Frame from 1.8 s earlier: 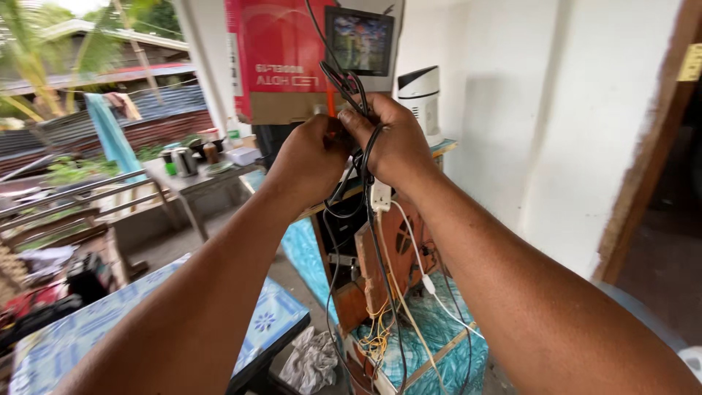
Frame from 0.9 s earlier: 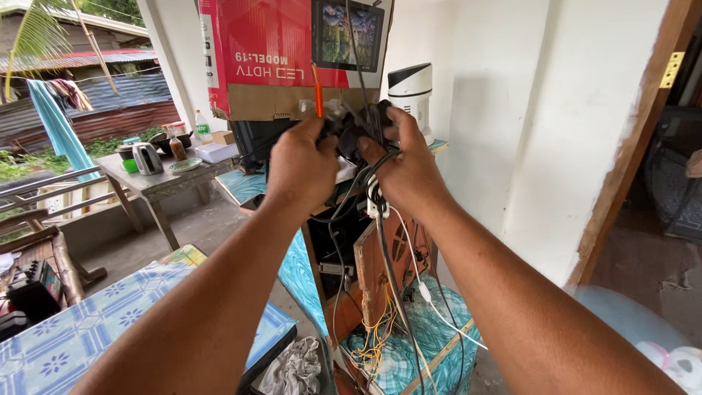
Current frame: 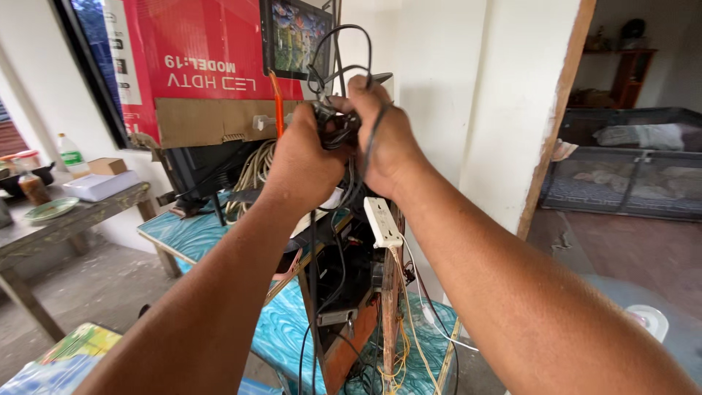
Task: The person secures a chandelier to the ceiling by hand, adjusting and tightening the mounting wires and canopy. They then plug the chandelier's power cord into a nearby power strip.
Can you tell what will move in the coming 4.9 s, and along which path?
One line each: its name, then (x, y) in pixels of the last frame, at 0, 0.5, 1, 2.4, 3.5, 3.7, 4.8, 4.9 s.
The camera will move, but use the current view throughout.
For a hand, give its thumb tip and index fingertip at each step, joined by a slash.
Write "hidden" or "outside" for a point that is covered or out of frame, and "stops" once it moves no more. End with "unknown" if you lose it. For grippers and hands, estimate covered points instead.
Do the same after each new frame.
black power cord: (340, 115) (303, 126) (298, 121) (251, 91) (324, 142) (312, 169) (344, 161) (348, 163)
white power strip: (383, 222) (401, 219) (401, 219) (401, 219) (401, 219) (401, 219) (395, 212) (397, 213)
left hand: (350, 146)/(324, 123) (271, 123)/(249, 95) (271, 90)/(231, 79) (234, 108)/(207, 97) (315, 179)/(306, 169) (255, 138)/(242, 131) (361, 194)/(358, 189) (366, 200)/(361, 198)
right hand: (356, 80)/(349, 87) (352, 200)/(374, 173) (357, 204)/(345, 203) (334, 50)/(327, 55) (324, 122)/(334, 128) (356, 165)/(365, 141) (387, 226)/(413, 202) (391, 225)/(415, 205)

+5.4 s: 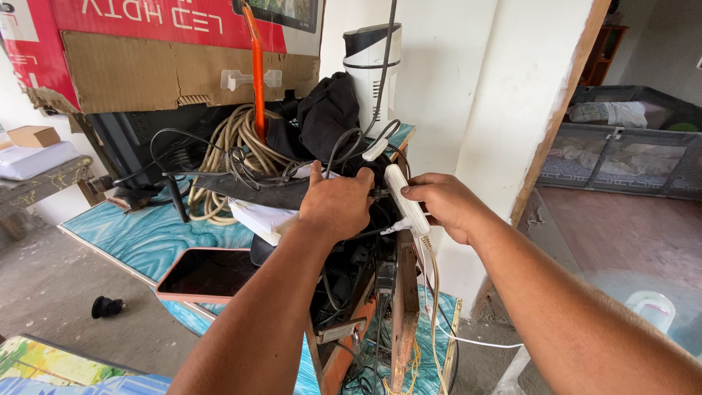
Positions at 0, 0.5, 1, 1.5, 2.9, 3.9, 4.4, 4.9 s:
black power cord: (346, 151) (351, 151) (349, 149) (347, 149) (345, 148) (346, 147) (343, 153) (355, 165)
white power strip: (406, 200) (406, 199) (400, 197) (396, 196) (393, 196) (389, 196) (387, 185) (391, 199)
left hand: (363, 204)/(359, 191) (370, 199)/(362, 187) (369, 198)/(359, 188) (366, 197)/(357, 187) (365, 196)/(358, 188) (361, 205)/(363, 187) (365, 205)/(366, 201) (372, 185)/(369, 186)
right hand: (405, 191)/(404, 188) (410, 186)/(400, 190) (400, 187)/(396, 184) (396, 187)/(394, 183) (391, 189)/(389, 185) (387, 187)/(384, 186) (385, 196)/(393, 192) (379, 222)/(388, 185)

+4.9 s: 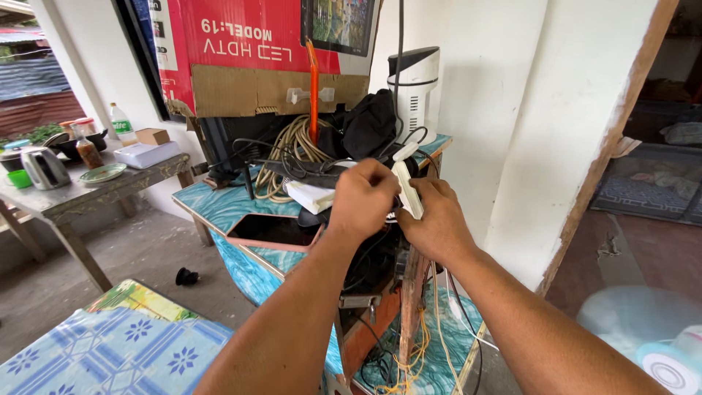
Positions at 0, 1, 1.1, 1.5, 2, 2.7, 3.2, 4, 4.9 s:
black power cord: (373, 159) (407, 173) (400, 177) (394, 178) (393, 184) (406, 186) (376, 217) hidden hidden
white power strip: (407, 190) (403, 184) (404, 185) (417, 175) (422, 186) (465, 187) hidden hidden hidden
left hand: (394, 178)/(393, 180) (376, 195)/(367, 155) (363, 201)/(357, 159) (286, 207)/(276, 162) (264, 204)/(259, 158) (178, 219)/(176, 176) (101, 265)/(93, 214) outside outside
right hand: (401, 212)/(412, 181) (408, 222)/(415, 213) (408, 228)/(416, 215) (400, 224)/(402, 219) (384, 224)/(396, 228) (423, 225)/(439, 220) (253, 203)/(265, 183) (23, 280)/(44, 224) outside

